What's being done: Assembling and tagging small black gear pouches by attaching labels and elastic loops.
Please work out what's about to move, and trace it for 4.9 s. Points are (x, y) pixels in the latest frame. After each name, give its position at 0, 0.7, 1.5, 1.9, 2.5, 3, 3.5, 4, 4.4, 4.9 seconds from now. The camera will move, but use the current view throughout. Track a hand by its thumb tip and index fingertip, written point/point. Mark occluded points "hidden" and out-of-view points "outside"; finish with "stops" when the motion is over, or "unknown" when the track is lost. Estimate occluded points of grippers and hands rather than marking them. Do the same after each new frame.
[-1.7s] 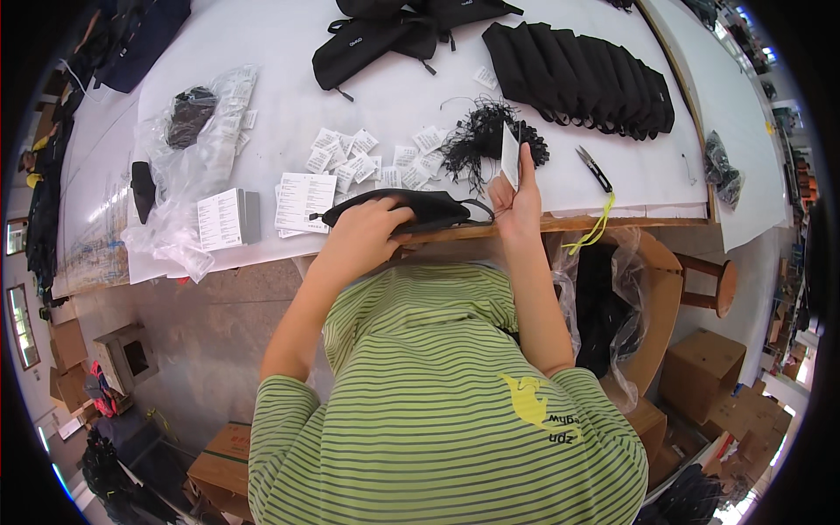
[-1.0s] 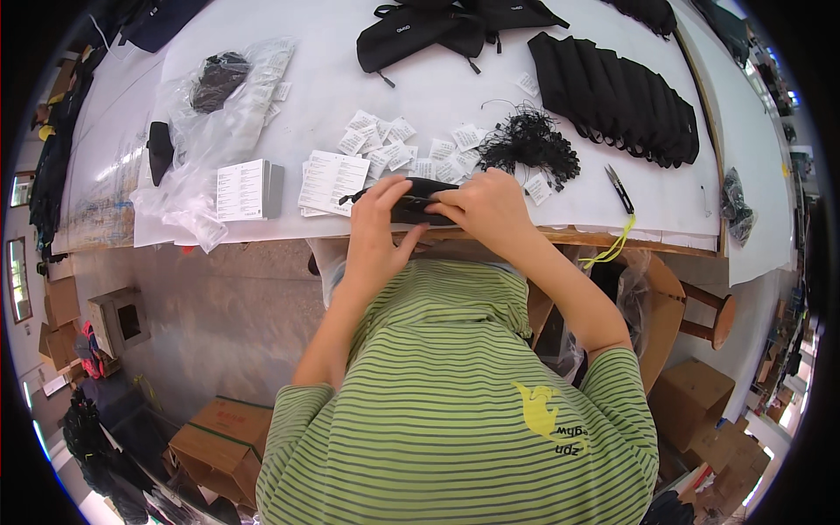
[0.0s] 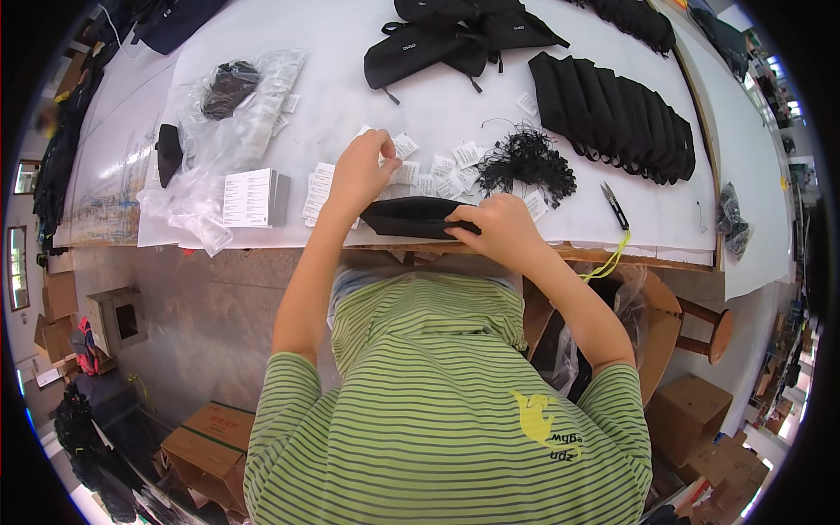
black zip pouch: (415, 217) (429, 214) (401, 189) (447, 232) (412, 180) (414, 182) (404, 179) (401, 190) (401, 187) (407, 197)
left hand: (401, 168)/(390, 153) (420, 216)/(415, 199) (404, 200)/(367, 173) (452, 233)/(455, 213) (409, 163)/(426, 167) (409, 164)/(428, 166) (400, 156)/(418, 165) (394, 174)/(410, 170) (397, 171)/(410, 168) (403, 174)/(419, 182)
right hand: (453, 231)/(457, 222) (454, 230)/(458, 219) (461, 224)/(466, 219) (477, 161)/(467, 143) (447, 231)/(458, 234) (447, 244)/(462, 248) (433, 250)/(450, 254) (446, 242)/(458, 232) (445, 271)/(448, 260) (445, 280)/(445, 269)

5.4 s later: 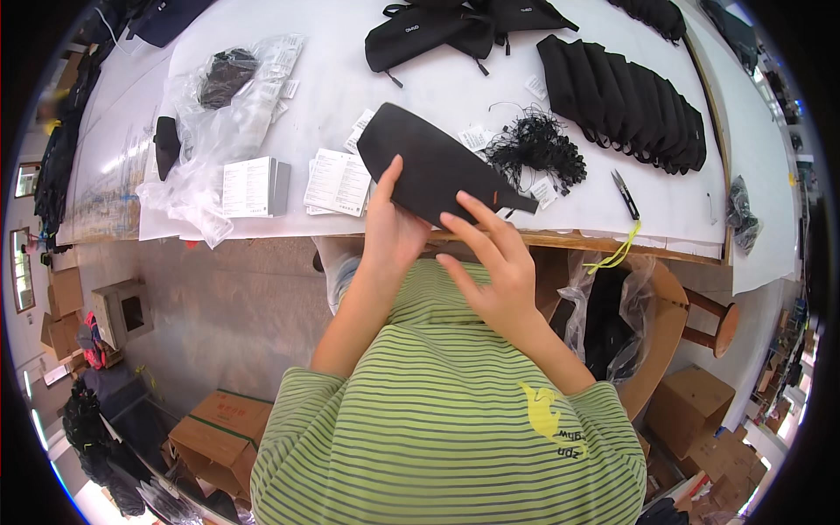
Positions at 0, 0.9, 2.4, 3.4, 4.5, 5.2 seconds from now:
black zip pouch: (430, 164) (475, 197) (700, 137) (690, 135) (680, 127) (698, 154)
left hand: (396, 159)/(419, 150) (395, 187)/(390, 175) (341, 167)/(342, 165) (370, 193)/(371, 193) (344, 209)/(346, 206) (443, 127)/(441, 123)
right hand: (454, 254)/(456, 220) (535, 201)/(540, 187) (693, 146)/(692, 157) (661, 151)/(668, 166) (663, 147)/(676, 149) (700, 164)/(701, 173)

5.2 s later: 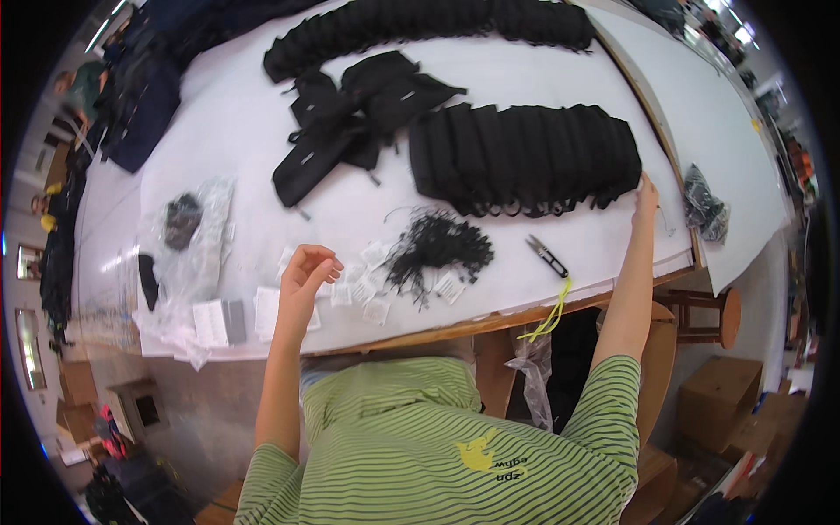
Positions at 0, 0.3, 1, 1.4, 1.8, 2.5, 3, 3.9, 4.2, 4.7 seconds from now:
black zip pouch: (625, 157) (599, 151) hidden hidden hidden hidden hidden hidden hidden hidden
row of stacked black pouches: (522, 157) (505, 161) (507, 158) (507, 155) (474, 70) (316, 27) (317, 26) (328, 28) stops
loose pile of black pouches: (352, 115) (352, 115) (352, 115) (352, 115) (352, 115) (352, 115) (352, 115) (341, 129) (351, 141) (346, 144)
black zip pouch: (308, 168) (308, 168) (308, 168) (308, 168) (308, 168) (308, 168) (308, 168) (300, 180) (304, 193) (301, 189)
left hand: (326, 264)/(326, 259) (422, 192)/(402, 169) (464, 157)/(442, 148) (465, 157)/(457, 157) (413, 83)/(411, 93) (259, 41)/(260, 58) (249, 52)/(243, 81) (301, 100)/(295, 92) (316, 131)/(307, 117) (340, 231)/(346, 216)
right hand: (629, 168)/(634, 175) (613, 162)/(610, 169) (587, 176)/(564, 179) (592, 190)/(558, 187) (592, 97)/(556, 99) outside/(394, 7) (386, 4)/(412, 1) (383, 99)/(391, 79) (412, 131)/(423, 102) (488, 251)/(491, 234)

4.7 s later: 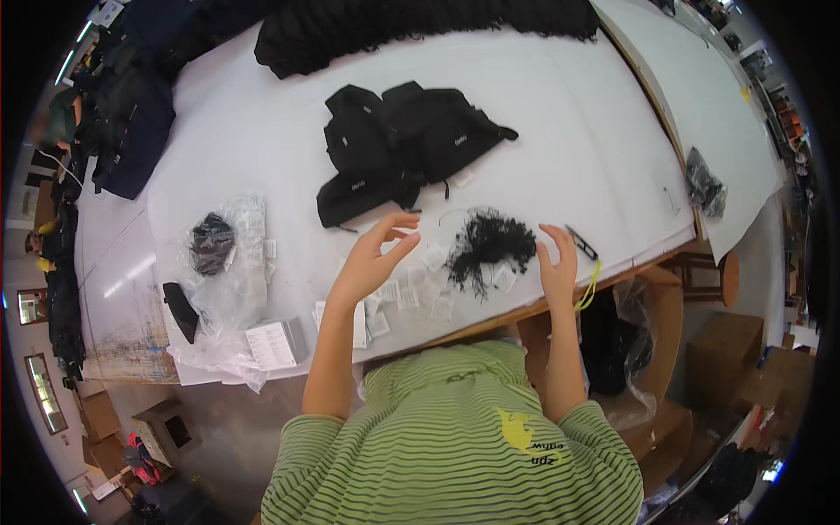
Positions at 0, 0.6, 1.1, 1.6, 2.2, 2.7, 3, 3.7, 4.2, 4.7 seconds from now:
black and white hang tag: hidden hidden (339, 314) (336, 316) (365, 313) (397, 315) (401, 316) (392, 323) (411, 332) (422, 350)
thin black tag string: hidden hidden hidden (448, 232) (437, 241) (441, 275) (419, 290) (425, 298) (423, 304) (425, 328)
left hand: (419, 242)/(417, 224) (462, 322)/(462, 310) (353, 319)/(313, 299) (339, 322)/(308, 314) (369, 309)/(352, 299) (423, 308)/(397, 296) (423, 306)/(399, 299) (412, 313)/(401, 303) (419, 318)/(414, 309) (418, 328)/(421, 329)
right hand: (540, 244)/(543, 228) (508, 286)/(509, 278) (455, 284)/(460, 279) (460, 242)/(464, 243) (438, 246)/(438, 228) (424, 284)/(417, 262) (420, 296)/(412, 273) (433, 301)/(437, 298) (431, 312)/(435, 306) (433, 332)/(435, 325)

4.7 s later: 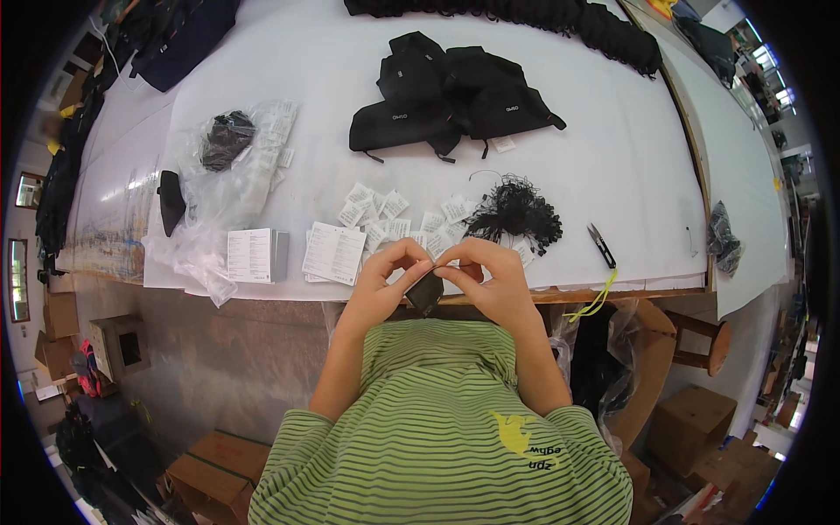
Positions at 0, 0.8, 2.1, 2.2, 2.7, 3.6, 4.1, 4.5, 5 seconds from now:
black zip pouch: (396, 126) (392, 127) (433, 222) (434, 225) (434, 227) (434, 226) (434, 236) (451, 223) (428, 259)
black and white hang tag: (424, 291) (502, 206) (469, 285) (466, 288) (469, 291) (464, 292) (485, 322) (486, 327) (487, 333)
thin black tag string: (434, 266) (532, 214) (462, 267) (466, 270) (459, 277) (455, 277) hidden hidden hidden
left hand: (427, 264)/(428, 268) (454, 134)/(458, 127) (436, 276)/(440, 272) (448, 284)/(451, 278) (451, 289)/(449, 285) (448, 287)/(446, 285) (482, 341)/(479, 334) (467, 304)/(468, 281) (432, 295)/(443, 278)
right hand: (443, 272)/(449, 263) (520, 221)/(522, 223) (487, 262)/(488, 256) (480, 261)/(481, 260) (468, 270)/(469, 271) (460, 270)/(465, 273) (430, 254)/(437, 229) (477, 242)/(474, 229) (473, 276)/(466, 264)

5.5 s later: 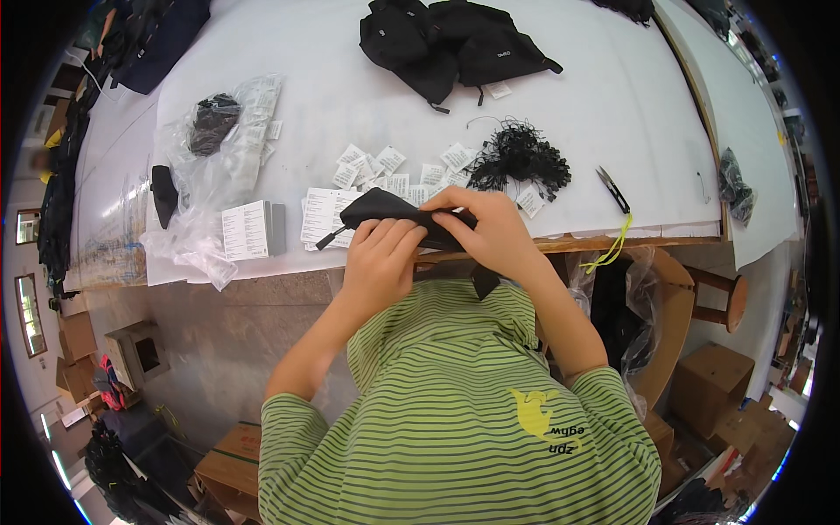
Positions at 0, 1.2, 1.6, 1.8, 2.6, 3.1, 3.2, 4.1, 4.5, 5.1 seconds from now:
black zip pouch: (409, 218) (425, 218) (422, 211) (423, 213) (424, 228) (425, 227) (426, 224) (442, 216) (434, 219) (444, 215)
black and white hang tag: (484, 280) (474, 311) (545, 290) (567, 272) (530, 174) (533, 151) (539, 151) hidden hidden hidden
thin black tag string: hidden (506, 266) (530, 243) (531, 242) hidden hidden hidden hidden hidden hidden
left hand: (414, 248)/(420, 231) (437, 247)/(445, 224) (447, 239)/(461, 201) (446, 237)/(462, 203) (439, 252)/(459, 237) (438, 251)/(442, 237) (431, 250)/(432, 236) (435, 225)/(429, 215) (353, 177)/(334, 169) (438, 219)/(432, 205)
right hand: (440, 215)/(433, 204) (488, 306)/(483, 299) (548, 274)/(533, 274) (563, 277)/(557, 272) (545, 170)/(515, 175) (536, 148)/(540, 181) (542, 147)/(545, 177) (471, 236)/(477, 223) (471, 233)/(479, 220) (477, 227)/(478, 212)

